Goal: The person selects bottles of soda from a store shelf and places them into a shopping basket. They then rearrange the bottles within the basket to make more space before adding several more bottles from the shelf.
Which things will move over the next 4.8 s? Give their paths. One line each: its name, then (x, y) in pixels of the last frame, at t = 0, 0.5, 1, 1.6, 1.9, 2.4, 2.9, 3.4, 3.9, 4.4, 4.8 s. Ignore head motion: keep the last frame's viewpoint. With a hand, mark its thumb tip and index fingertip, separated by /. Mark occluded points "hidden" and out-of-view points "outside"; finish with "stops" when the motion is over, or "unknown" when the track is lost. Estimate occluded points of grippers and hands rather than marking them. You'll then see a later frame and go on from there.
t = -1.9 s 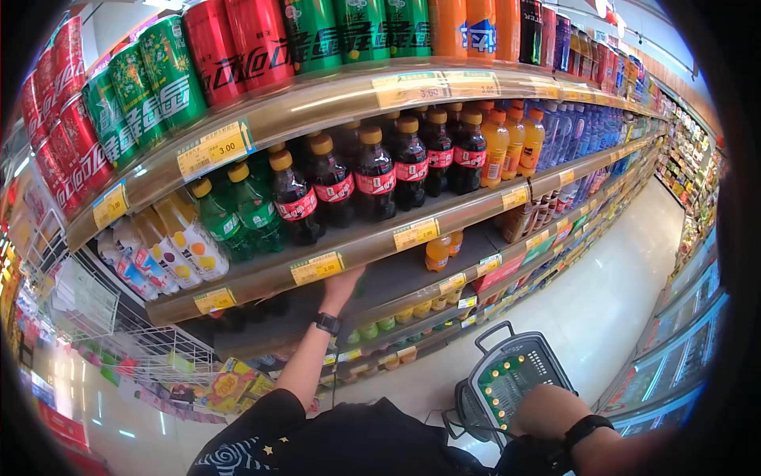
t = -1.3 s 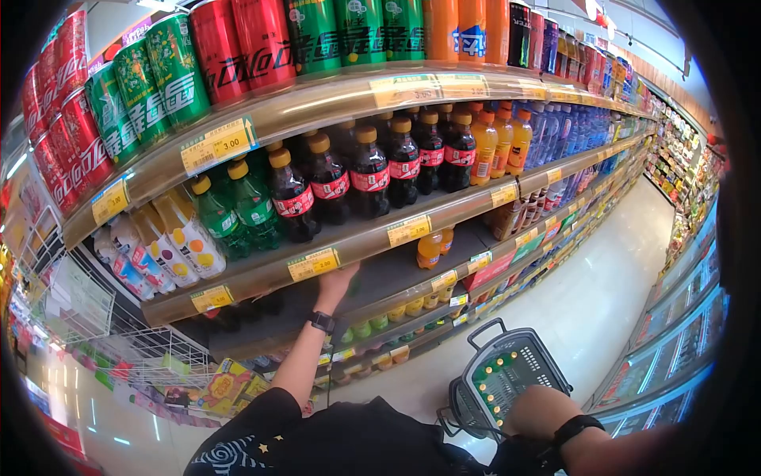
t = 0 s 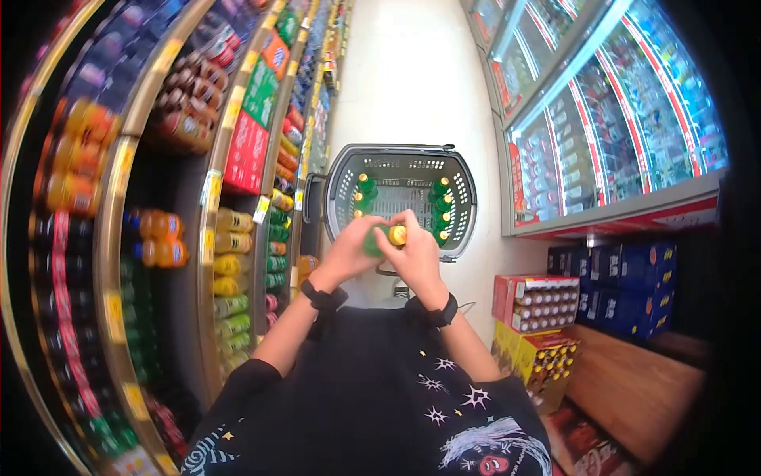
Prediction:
green soda bottle with yellow cap: (383, 239) (393, 185) (381, 181) (384, 187) stops
green soda bottle with yellow cap: hidden hidden hidden hidden hidden hidden hidden hidden (205, 323) (378, 223) (410, 187)
left hand: (384, 251)/(384, 223) (382, 182)/(385, 174) (385, 171)/(384, 167) (371, 191)/(368, 184) (340, 246)/(337, 236) (227, 335)/(223, 327) (162, 341)/(156, 340) (172, 329)/(168, 328) (201, 321)/(177, 312) (385, 243)/(387, 223) (398, 197)/(405, 181)
right hand: (378, 233)/(394, 224) (386, 181)/(397, 177) (380, 173)/(387, 170) (399, 206)/(410, 194) (446, 234)/(448, 228) (357, 298)/(356, 296) (154, 339)/(148, 331) (161, 322)/(158, 316) (196, 346)/(193, 326) (376, 229)/(392, 220) (406, 181)/(417, 179)

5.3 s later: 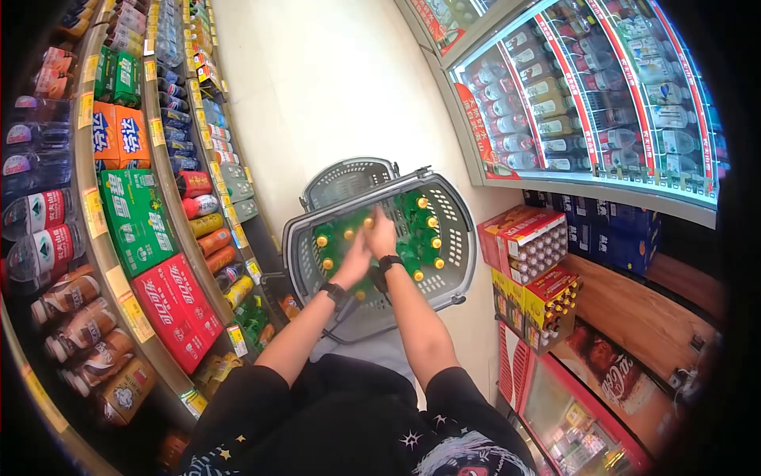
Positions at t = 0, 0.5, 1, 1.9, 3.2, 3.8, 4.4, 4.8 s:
green soda bottle with yellow cap: hidden hidden hidden hidden (468, 447) (454, 339) (395, 212) (398, 206)
left hand: (372, 248)/(363, 223) (370, 257)/(363, 238) (367, 389)/(364, 381) outside (462, 450)/(466, 447) (454, 351)/(458, 330) (388, 215)/(399, 214) (394, 207)/(399, 205)
right hand: (367, 224)/(373, 215) (366, 239)/(381, 216) (432, 332)/(428, 326) outside (470, 468)/(480, 459) (465, 366)/(468, 354) (391, 213)/(396, 205) (396, 207)/(401, 196)

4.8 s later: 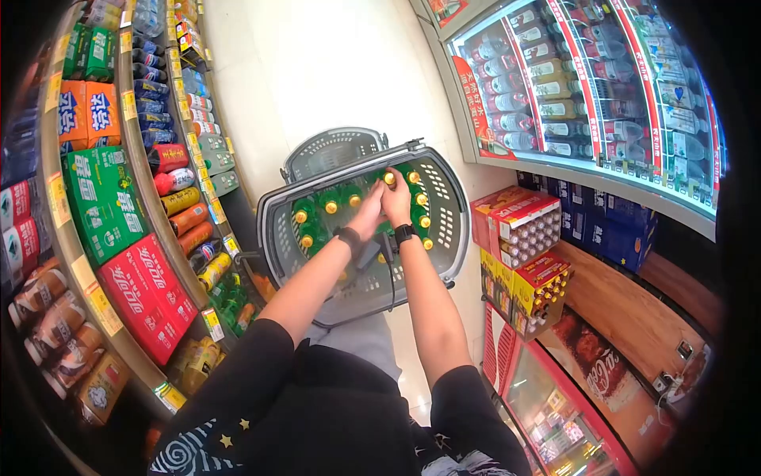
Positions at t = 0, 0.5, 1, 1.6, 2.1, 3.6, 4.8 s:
green soda bottle with yellow cap: hidden hidden hidden hidden hidden (396, 405) (328, 228)
left hand: (381, 182)/(386, 180) (386, 255)/(387, 246) (365, 397)/(361, 387) outside outside (400, 416)/(393, 405) (320, 265)/(317, 240)
right hand: (383, 181)/(388, 170) (391, 206)/(397, 189) (467, 327)/(462, 324) (343, 438)/(334, 432) outside (417, 455)/(421, 449) (324, 235)/(329, 221)

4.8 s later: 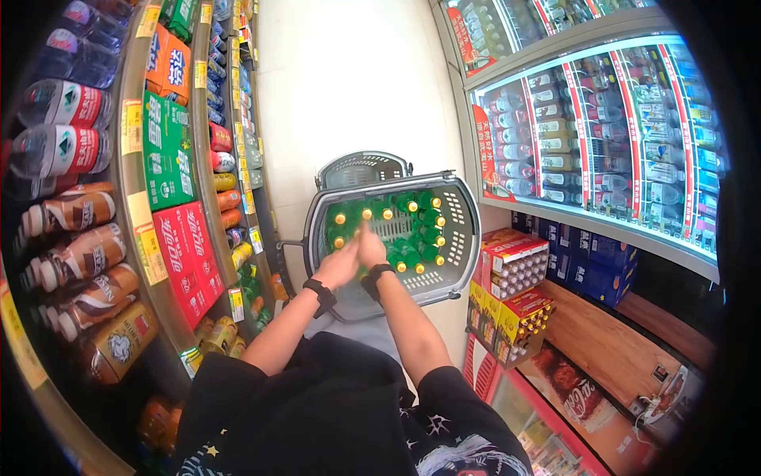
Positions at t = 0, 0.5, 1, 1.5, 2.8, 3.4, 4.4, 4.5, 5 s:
green soda bottle with yellow cap: hidden hidden hidden hidden outside (419, 419) hidden hidden (366, 256)
left hand: (358, 261)/(357, 239) (355, 289)/(349, 286) (338, 428)/(334, 417) outside outside (415, 426)/(419, 419) (365, 275)/(365, 256) (364, 277)/(364, 261) (347, 324)/(342, 315)
right hand: (358, 238)/(363, 227) (401, 267)/(404, 257) (392, 353)/(388, 343) outside outside (443, 454)/(450, 445) (361, 256)/(364, 245) (363, 259)/(366, 245) (414, 289)/(415, 278)

